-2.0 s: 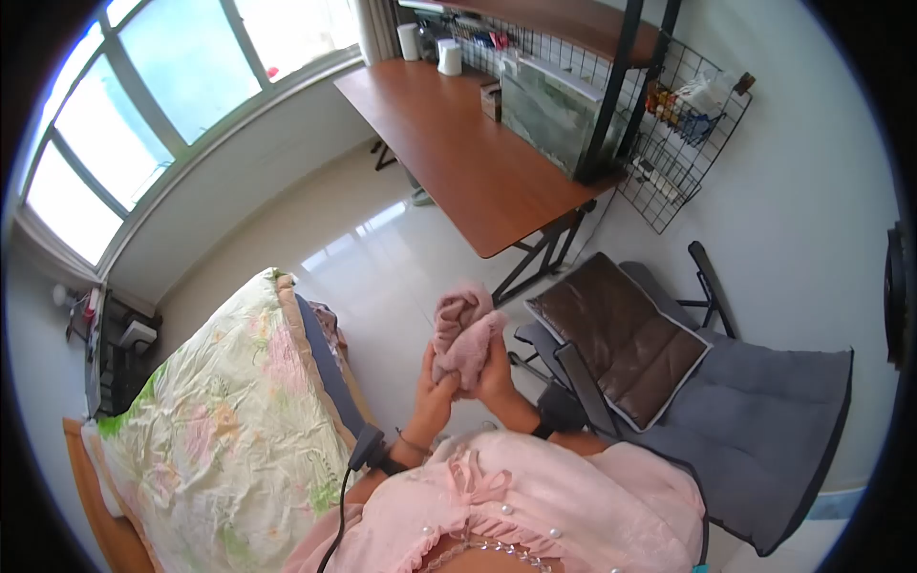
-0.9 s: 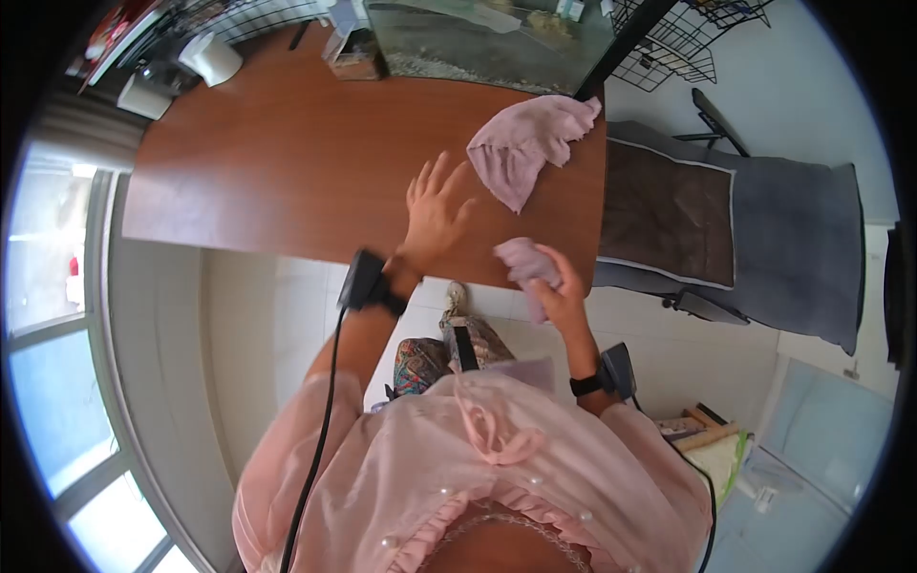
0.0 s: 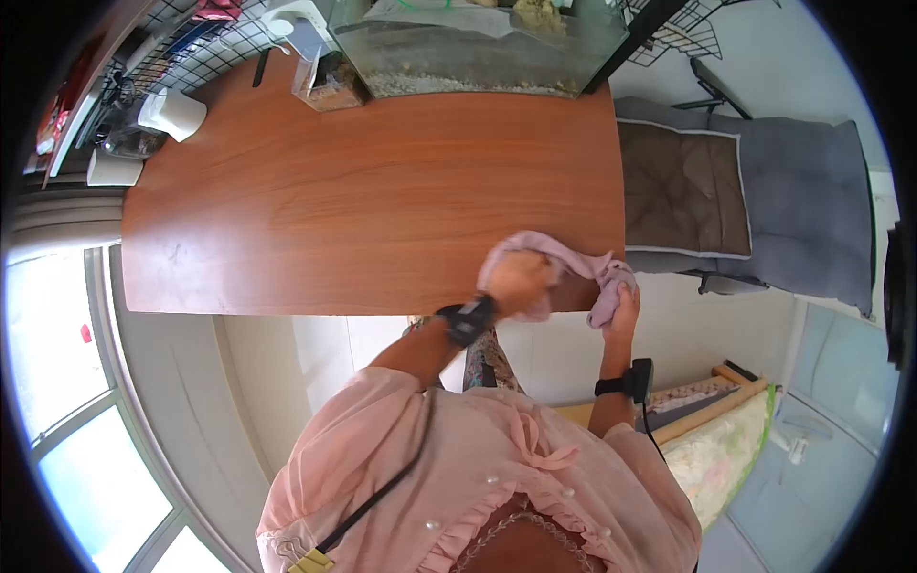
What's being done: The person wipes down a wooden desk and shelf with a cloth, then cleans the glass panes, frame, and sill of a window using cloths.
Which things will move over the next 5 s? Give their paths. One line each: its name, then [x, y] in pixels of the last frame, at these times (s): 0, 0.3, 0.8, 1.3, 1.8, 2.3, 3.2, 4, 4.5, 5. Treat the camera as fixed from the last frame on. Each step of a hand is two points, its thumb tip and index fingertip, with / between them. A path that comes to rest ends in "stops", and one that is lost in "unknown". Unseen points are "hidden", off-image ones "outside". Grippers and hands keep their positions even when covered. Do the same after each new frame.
larger pink cloth: [533, 264] [280, 268] [226, 238] [249, 226] [228, 254] [185, 263] [176, 194] hidden hidden hidden
smaller pink cloth: [610, 291] [610, 284] [477, 267] [378, 257] [372, 257] [375, 254] [378, 255] [407, 269] [444, 264] [546, 236]
left hand: [542, 283]/[547, 271] [287, 246]/[275, 246] [251, 244]/[234, 215] [266, 227]/[263, 202] [251, 282]/[248, 263] [215, 272]/[205, 260] [195, 199]/[193, 188] unknown
right hand: [621, 281]/[618, 264] [618, 281]/[614, 257] [481, 272]/[482, 246] [370, 249]/[375, 228] [363, 247]/[370, 228] [365, 244]/[374, 225] [373, 243]/[381, 235] [405, 255]/[413, 253] [444, 256]/[454, 250] [555, 231]/[571, 212]

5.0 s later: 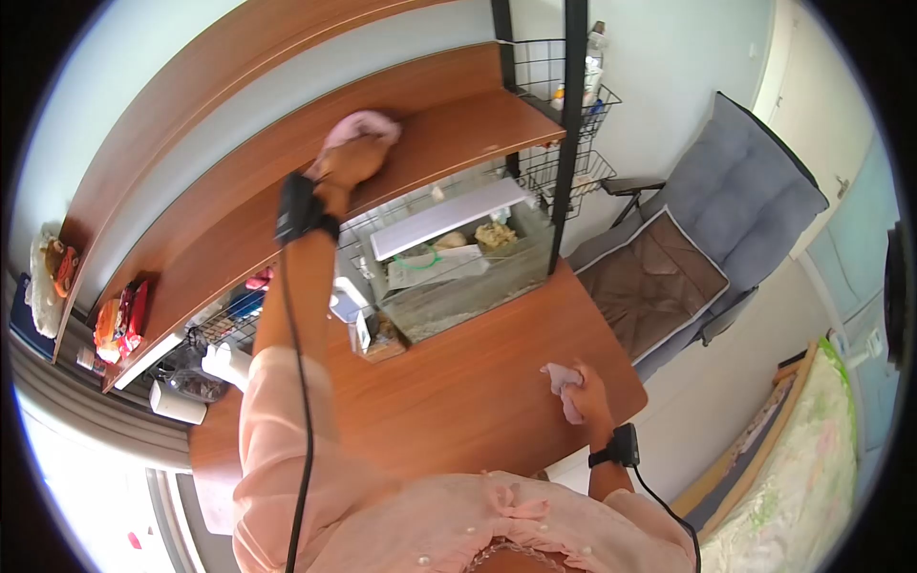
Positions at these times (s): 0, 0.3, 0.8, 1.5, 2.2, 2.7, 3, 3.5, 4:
larger pink cloth: [360, 135] [515, 105] [382, 110] [130, 152] [109, 187] [234, 73] outside [411, 145] [452, 227]
smaller pink cloth: [566, 388] [607, 286] [575, 184] [578, 188] [588, 189] [584, 194] [575, 191] [570, 188] [597, 209]
left hand: [383, 126]/[392, 125] [520, 124]/[512, 126] [383, 96]/[380, 87] [187, 139]/[178, 149] [130, 175]/[131, 162] [266, 44]/[255, 59] outside [420, 162]/[427, 146] [424, 283]/[422, 268]
right hand: [570, 381]/[574, 363] [610, 280]/[609, 255] [562, 157]/[565, 141] [565, 164]/[565, 154] [574, 158]/[574, 148] [575, 163]/[577, 154] [564, 159]/[566, 150] [558, 159]/[566, 148] [591, 187]/[595, 173]

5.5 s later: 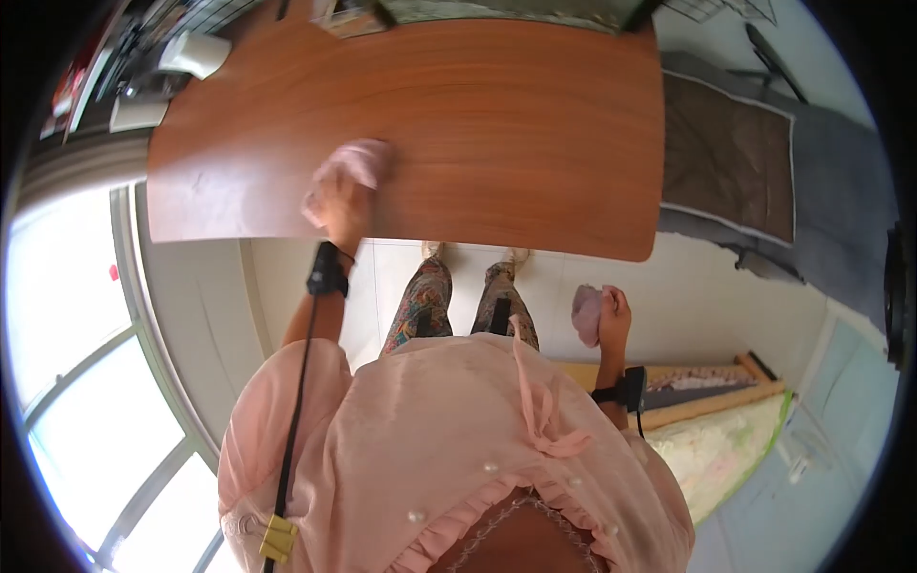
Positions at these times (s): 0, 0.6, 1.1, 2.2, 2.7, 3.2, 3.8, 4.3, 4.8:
larger pink cloth: [351, 172] [231, 199] [261, 192] [204, 125] [155, 191] [170, 205] [186, 209] [202, 283] [118, 324]
smaller pink cloth: [587, 312] [404, 242] [265, 228] [268, 167] [262, 169] [301, 227] [262, 228] [186, 215] [116, 283]
left hand: [360, 182]/[345, 166] [242, 200]/[235, 190] [265, 204]/[264, 187] [206, 131]/[207, 125] [162, 191]/[157, 186] [177, 205]/[172, 198] [192, 215]/[188, 205] [200, 275]/[204, 270] [113, 327]/[115, 317]
right hand: [608, 294]/[605, 290] [404, 219]/[409, 212] [260, 209]/[262, 200] [266, 147]/[270, 142] [259, 146]/[265, 142] [302, 208]/[306, 199] [261, 207]/[269, 203] [178, 201]/[184, 191] [108, 272]/[109, 269]

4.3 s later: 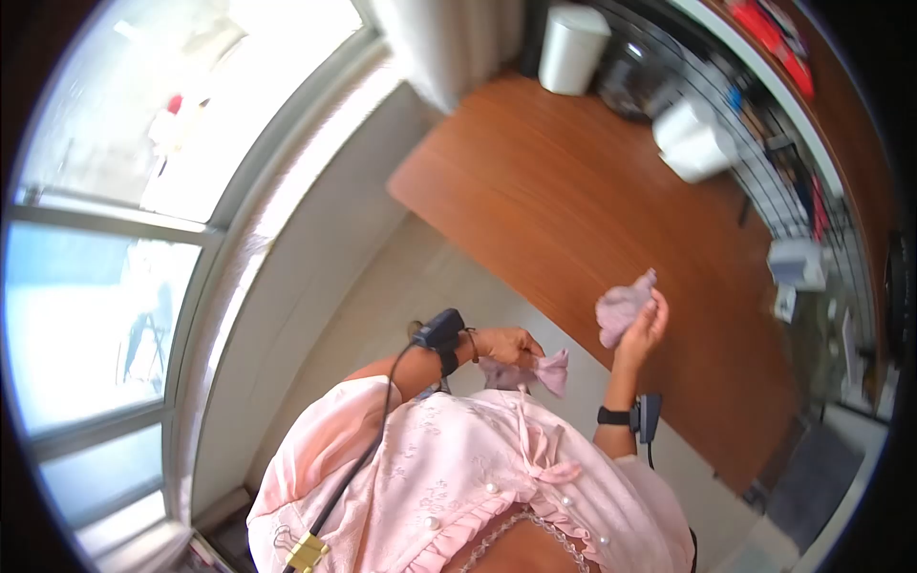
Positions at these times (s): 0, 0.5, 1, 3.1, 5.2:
larger pink cloth: [526, 372] [247, 264] [49, 177] hidden hidden
smaller pink cloth: [623, 309] [326, 199] [264, 152] outside hidden
left hand: [534, 363]/[544, 361] [224, 255]/[245, 241] [62, 173]/[57, 167] unknown
right hand: [651, 301]/[649, 289] [347, 170]/[342, 164] [266, 121]/[268, 121] outside unknown

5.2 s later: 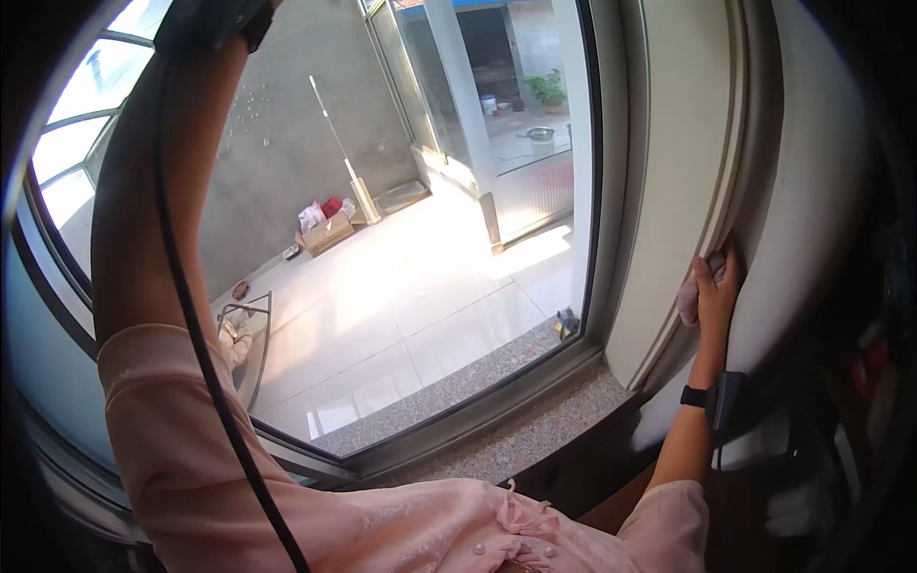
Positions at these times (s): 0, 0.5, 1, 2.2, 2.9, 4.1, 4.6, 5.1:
larger pink cloth: hidden [140, 2] hidden hidden hidden hidden [350, 436] [287, 469]
smaller pink cloth: hidden [684, 298] [681, 289] [685, 300] [686, 296] [691, 287] [494, 465] [298, 517]

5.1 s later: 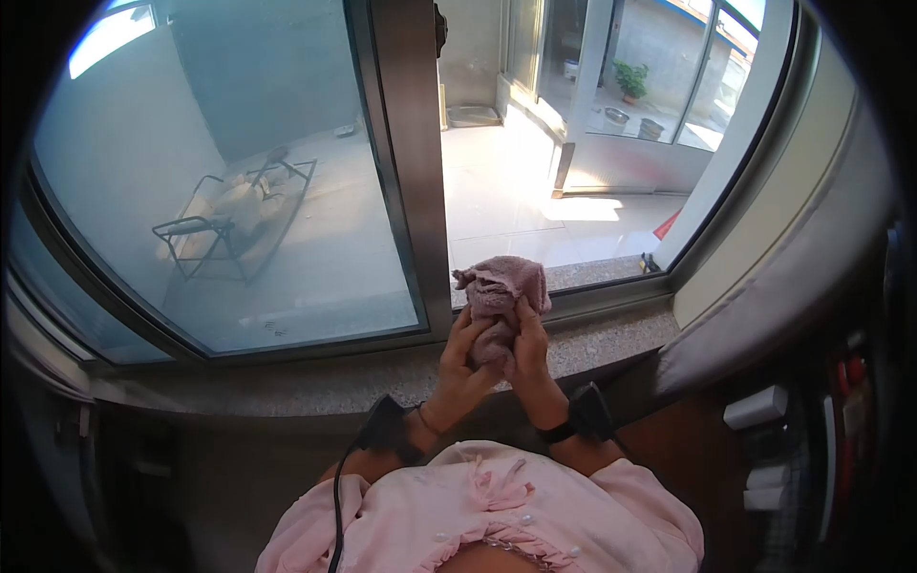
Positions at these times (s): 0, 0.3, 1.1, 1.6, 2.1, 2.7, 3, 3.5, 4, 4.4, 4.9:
larger pink cloth: [504, 285] [584, 61] [563, 59] [611, 4] [711, 122] [722, 188] [739, 110] [707, 241] [638, 286] [659, 281] [656, 287]
smaller pink cloth: [490, 347] [430, 370] [446, 396] [474, 380] [491, 372] [483, 295] [476, 303] [461, 289] [468, 326] [472, 363] [495, 368]
left hand: [498, 359]/[490, 321] [413, 384]/[418, 361] [434, 408]/[440, 389] [457, 388]/[465, 368] [478, 377]/[488, 360] [473, 305]/[474, 284] [464, 309]/[464, 293] [446, 297]/[447, 268] [452, 331]/[457, 307] [457, 367]/[465, 347] [481, 372]/[492, 351]
right hand: [531, 294]/[514, 277] [535, 88]/[544, 68] [493, 97]/[500, 78] outside [671, 121]/[682, 114] [704, 173]/[707, 176] [756, 68]/[766, 62] [704, 226]/[701, 226] [631, 275]/[626, 276] [657, 269]/[644, 274] [645, 286]/[649, 281]

